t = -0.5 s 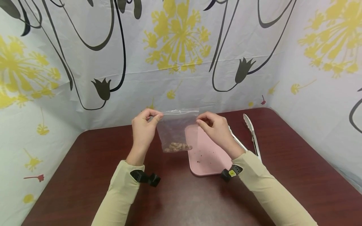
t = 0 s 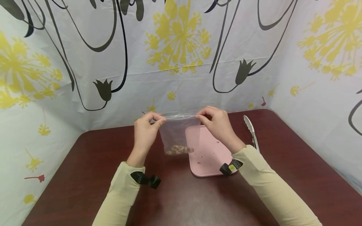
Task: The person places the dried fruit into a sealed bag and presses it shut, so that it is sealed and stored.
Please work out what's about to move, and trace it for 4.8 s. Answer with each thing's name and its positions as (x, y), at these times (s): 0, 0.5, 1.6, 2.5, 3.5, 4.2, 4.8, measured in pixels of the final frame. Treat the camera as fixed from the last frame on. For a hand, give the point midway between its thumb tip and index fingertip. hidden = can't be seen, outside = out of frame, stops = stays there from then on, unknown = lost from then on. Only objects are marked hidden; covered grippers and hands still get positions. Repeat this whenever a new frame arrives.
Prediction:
left hand: (168, 119) (171, 122) (176, 122) (181, 125) stops
right hand: (199, 117) (200, 118) (195, 120) (193, 123) (187, 124) stops

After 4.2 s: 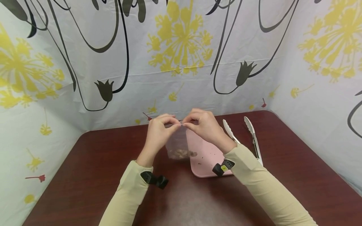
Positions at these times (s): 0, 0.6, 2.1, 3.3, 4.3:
clear zip bag of dried fruit: (183, 141) (182, 141) (180, 145) (178, 146) (175, 141)
left hand: (184, 124) (184, 124) (175, 131) (169, 132) (158, 127)
right hand: (185, 125) (186, 125) (195, 129) (200, 130) (192, 124)

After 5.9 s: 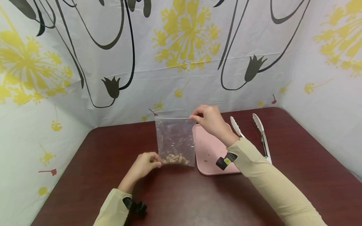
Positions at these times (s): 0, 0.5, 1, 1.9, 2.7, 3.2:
clear zip bag of dried fruit: (176, 141) (175, 144) (176, 146) (177, 149) stops
left hand: (164, 164) (164, 168) (164, 170) (164, 171) (167, 162) (167, 162)
right hand: (193, 118) (193, 120) (192, 122) (191, 127) (191, 132) (191, 133)

